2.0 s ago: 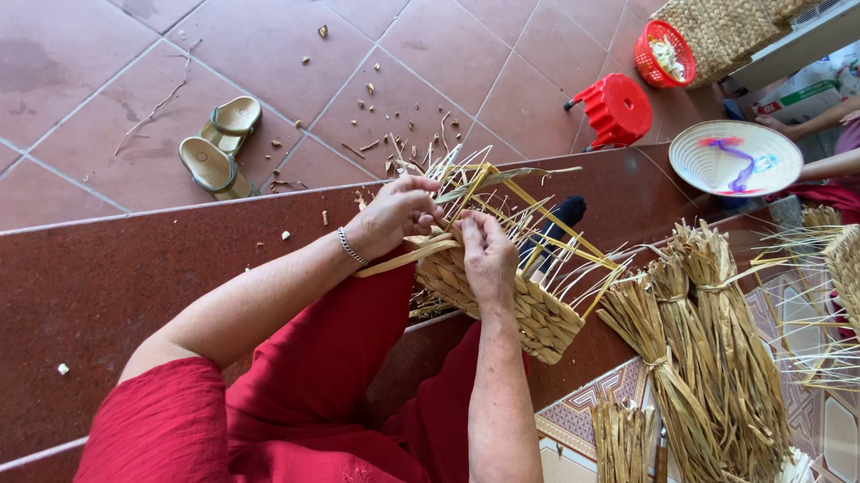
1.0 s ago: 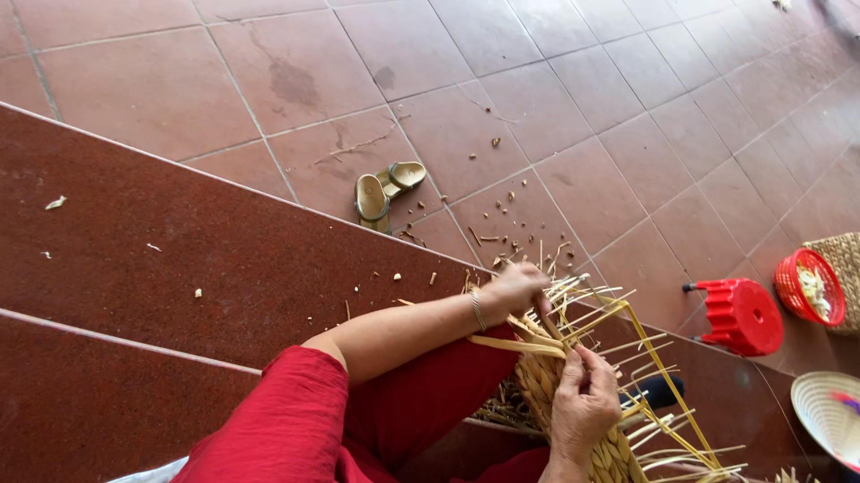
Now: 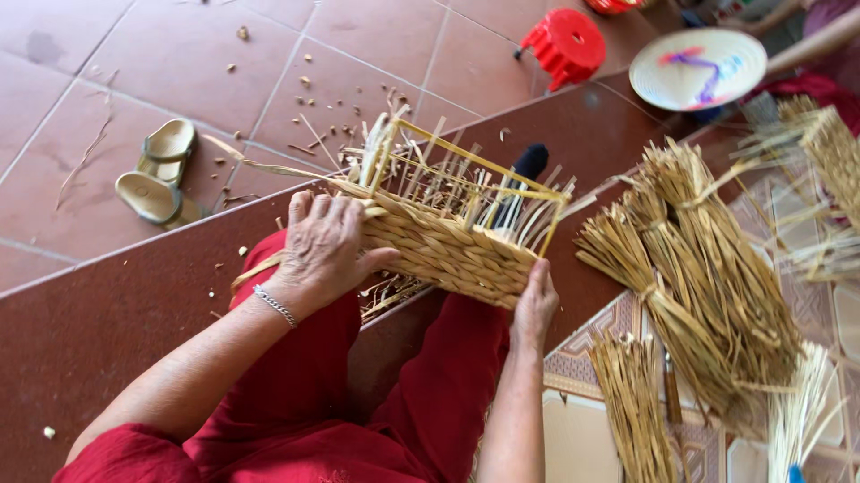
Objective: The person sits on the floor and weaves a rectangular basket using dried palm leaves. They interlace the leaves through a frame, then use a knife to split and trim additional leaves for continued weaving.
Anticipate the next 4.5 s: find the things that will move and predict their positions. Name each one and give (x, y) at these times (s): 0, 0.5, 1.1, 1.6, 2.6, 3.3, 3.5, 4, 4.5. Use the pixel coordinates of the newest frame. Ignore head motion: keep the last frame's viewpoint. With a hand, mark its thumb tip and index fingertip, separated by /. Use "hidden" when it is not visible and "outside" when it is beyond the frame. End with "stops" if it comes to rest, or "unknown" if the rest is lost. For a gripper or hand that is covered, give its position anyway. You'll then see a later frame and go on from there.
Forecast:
woven rectangular basket: (443, 228) (451, 197) (420, 185) (428, 188) (466, 150) (527, 136) (521, 144) (527, 175) (527, 175)
left hand: (392, 254)/(365, 202) (407, 218)/(380, 134) (382, 194)/(355, 127) (392, 197)/(368, 132) (395, 155)/(398, 148) (526, 156)/(526, 149) (534, 171)/(535, 162) (503, 223)/(518, 210) (491, 260)/(498, 251)
right hand: (544, 263)/(529, 256) (550, 225)/(531, 222) (534, 229)/(519, 229) (523, 238)/(513, 241) (561, 217)/(565, 191) (592, 395)/(600, 396) (524, 424)/(547, 422) outside outside

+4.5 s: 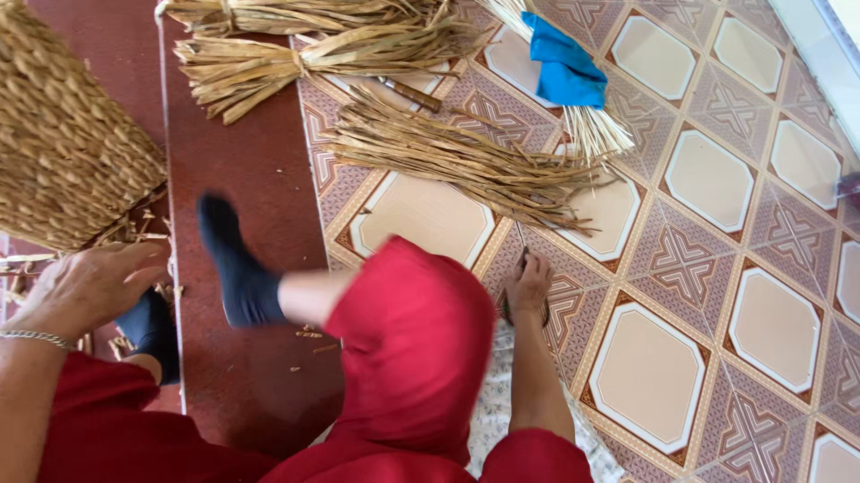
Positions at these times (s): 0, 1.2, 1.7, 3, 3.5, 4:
blue cloth: (566, 64) (566, 64) (555, 31) (565, 160) (613, 180) (613, 180)
tied bundle of white strips: (521, 13) outside outside (514, 110) (514, 110) (554, 86)
tied bundle of white strips: (508, 19) outside outside (516, 119) stops
black scissors: (527, 288) hidden (542, 276) hidden hidden hidden
left hand: (155, 272)/(154, 252) (256, 276)/(259, 241) (260, 281)/(264, 235) (273, 269)/(268, 210) (275, 267)/(273, 208) (279, 267)/(276, 209)
right hand: (517, 260)/(526, 249) (549, 122)/(607, 94) (589, 116)/(605, 109) (621, 134)/(628, 128) (540, 139)/(550, 131) (569, 121)/(581, 121)

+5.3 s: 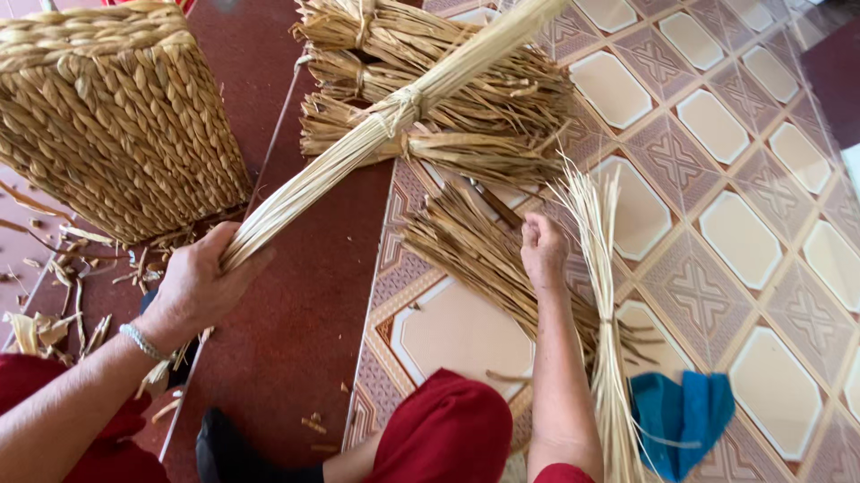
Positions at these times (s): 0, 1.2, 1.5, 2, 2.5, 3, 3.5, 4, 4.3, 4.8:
tied bundle of white strips: (396, 110) (388, 234) stops
wooden-handled knife: (492, 201) (414, 263) (260, 372) (241, 397) (224, 405) (216, 425) (210, 433) (210, 426) (205, 432) (205, 436)
left hand: (269, 262)/(251, 247) (340, 318)/(322, 282) (283, 365)/(252, 329) (225, 350)/(223, 345) (212, 371)/(222, 364) (207, 412)/(219, 401) (228, 404)/(232, 403) (226, 410)/(229, 399) (226, 411)/(227, 405) (220, 416)/(224, 408)
right hand: (525, 227)/(526, 217) (435, 291)/(436, 280) (314, 385)/(311, 368) (275, 412)/(275, 400) (253, 421)/(253, 400) (254, 431)/(256, 428) (239, 444)/(238, 435) (240, 440)/(248, 432) (233, 447)/(243, 436) (232, 452)/(241, 439)

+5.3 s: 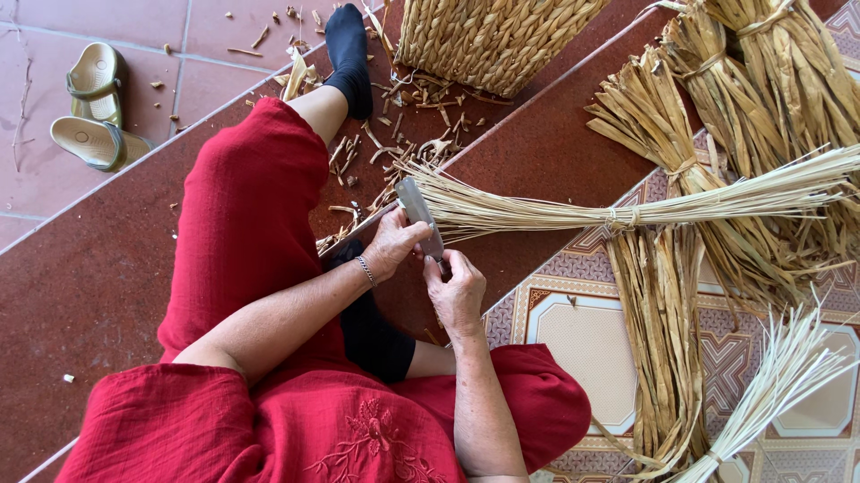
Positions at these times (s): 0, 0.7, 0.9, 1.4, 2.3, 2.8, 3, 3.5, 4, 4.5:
wooden-handled knife: (427, 233) (468, 247) (484, 249) (571, 273) (530, 258) (563, 280) (561, 270) (598, 273) (560, 253) (560, 251)
single thin white strip: hidden hidden hidden hidden (373, 223) (476, 218) (519, 217) (630, 212) (652, 209) (716, 210)
left hand: (429, 230)/(428, 222) (389, 189)/(387, 202) (411, 194)/(409, 191) (442, 202)/(442, 196) (308, 224)/(312, 214) (237, 194)/(242, 180) (317, 168)/(327, 150) (564, 226)/(560, 236) (539, 231)/(529, 228) (536, 227)/(527, 233)
right hand: (428, 258)/(437, 256) (478, 250)/(451, 250) (507, 245)/(471, 241) (596, 263)/(571, 248) (539, 245)/(535, 246) (587, 265)/(578, 254) (582, 263)/(574, 260) (616, 251)/(624, 215) (568, 238)/(570, 223) (568, 236)/(572, 223)

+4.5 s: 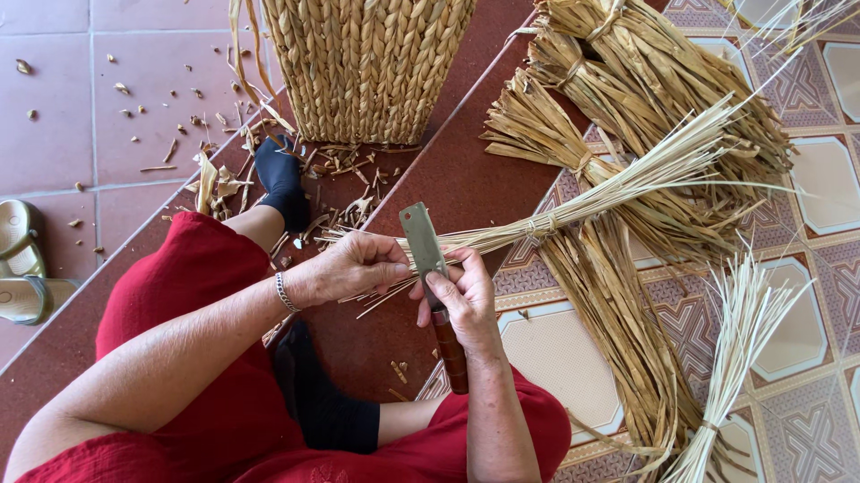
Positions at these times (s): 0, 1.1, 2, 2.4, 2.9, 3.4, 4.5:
wooden-handled knife: (434, 288) (479, 279) (518, 284) (564, 290) (547, 289) (560, 294) (553, 295)
single thin white strip: (564, 204) (627, 245) (521, 253) (500, 246) (466, 241) (447, 231) (434, 241)
left hand: (405, 271)/(404, 279) (408, 255)/(411, 245) (401, 254)/(400, 257) (374, 229)/(372, 227) (421, 240)/(421, 236) (399, 226)/(398, 220) (410, 240)/(413, 236)
right hand: (434, 273)/(439, 256) (483, 255)/(488, 251) (526, 261)/(529, 258) (577, 265)/(580, 265) (559, 266)/(561, 261) (574, 272)/(577, 268) (564, 270)/(566, 268)

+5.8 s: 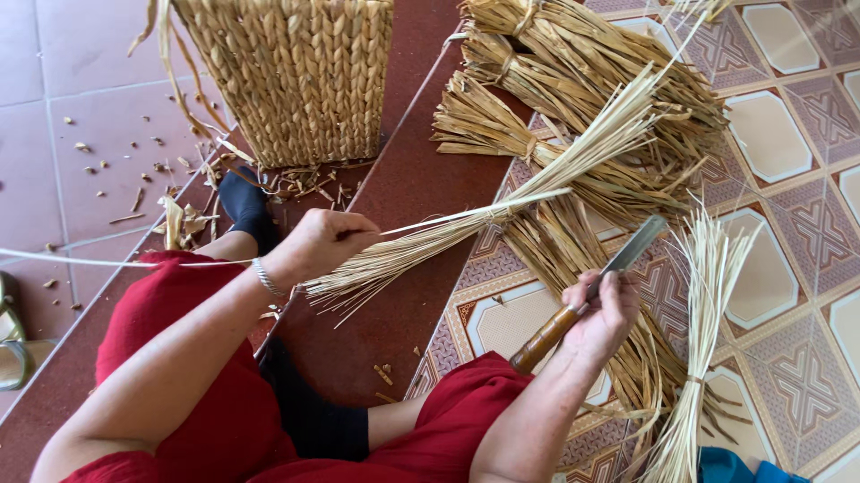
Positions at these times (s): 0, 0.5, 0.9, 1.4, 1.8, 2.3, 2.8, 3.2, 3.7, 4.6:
wooden-handled knife: (589, 293) (442, 287) (543, 283) (444, 283) (435, 285) (469, 280) (546, 289) (495, 286) (458, 301) (419, 297)
single thin white strip: (275, 258) (246, 267) (237, 267) (263, 270) (260, 274) (264, 270) (250, 264) (248, 257) (279, 175) (534, 207)
left hand: (373, 240)/(377, 237) (389, 238)/(388, 235) (374, 232)/(374, 227) (387, 252)/(388, 248) (395, 258)/(390, 254) (392, 258)/(390, 255) (365, 248)/(364, 248) (370, 241)/(368, 234) (395, 236)/(397, 218) (395, 268)/(394, 264)
right hand: (603, 268)/(599, 269) (445, 260)/(455, 226) (562, 259)/(578, 236) (440, 258)/(443, 242) (433, 264)/(436, 251) (474, 258)/(477, 248) (559, 263)/(562, 253) (508, 262)/(511, 235) (475, 271)/(472, 237) (416, 278)/(413, 256)

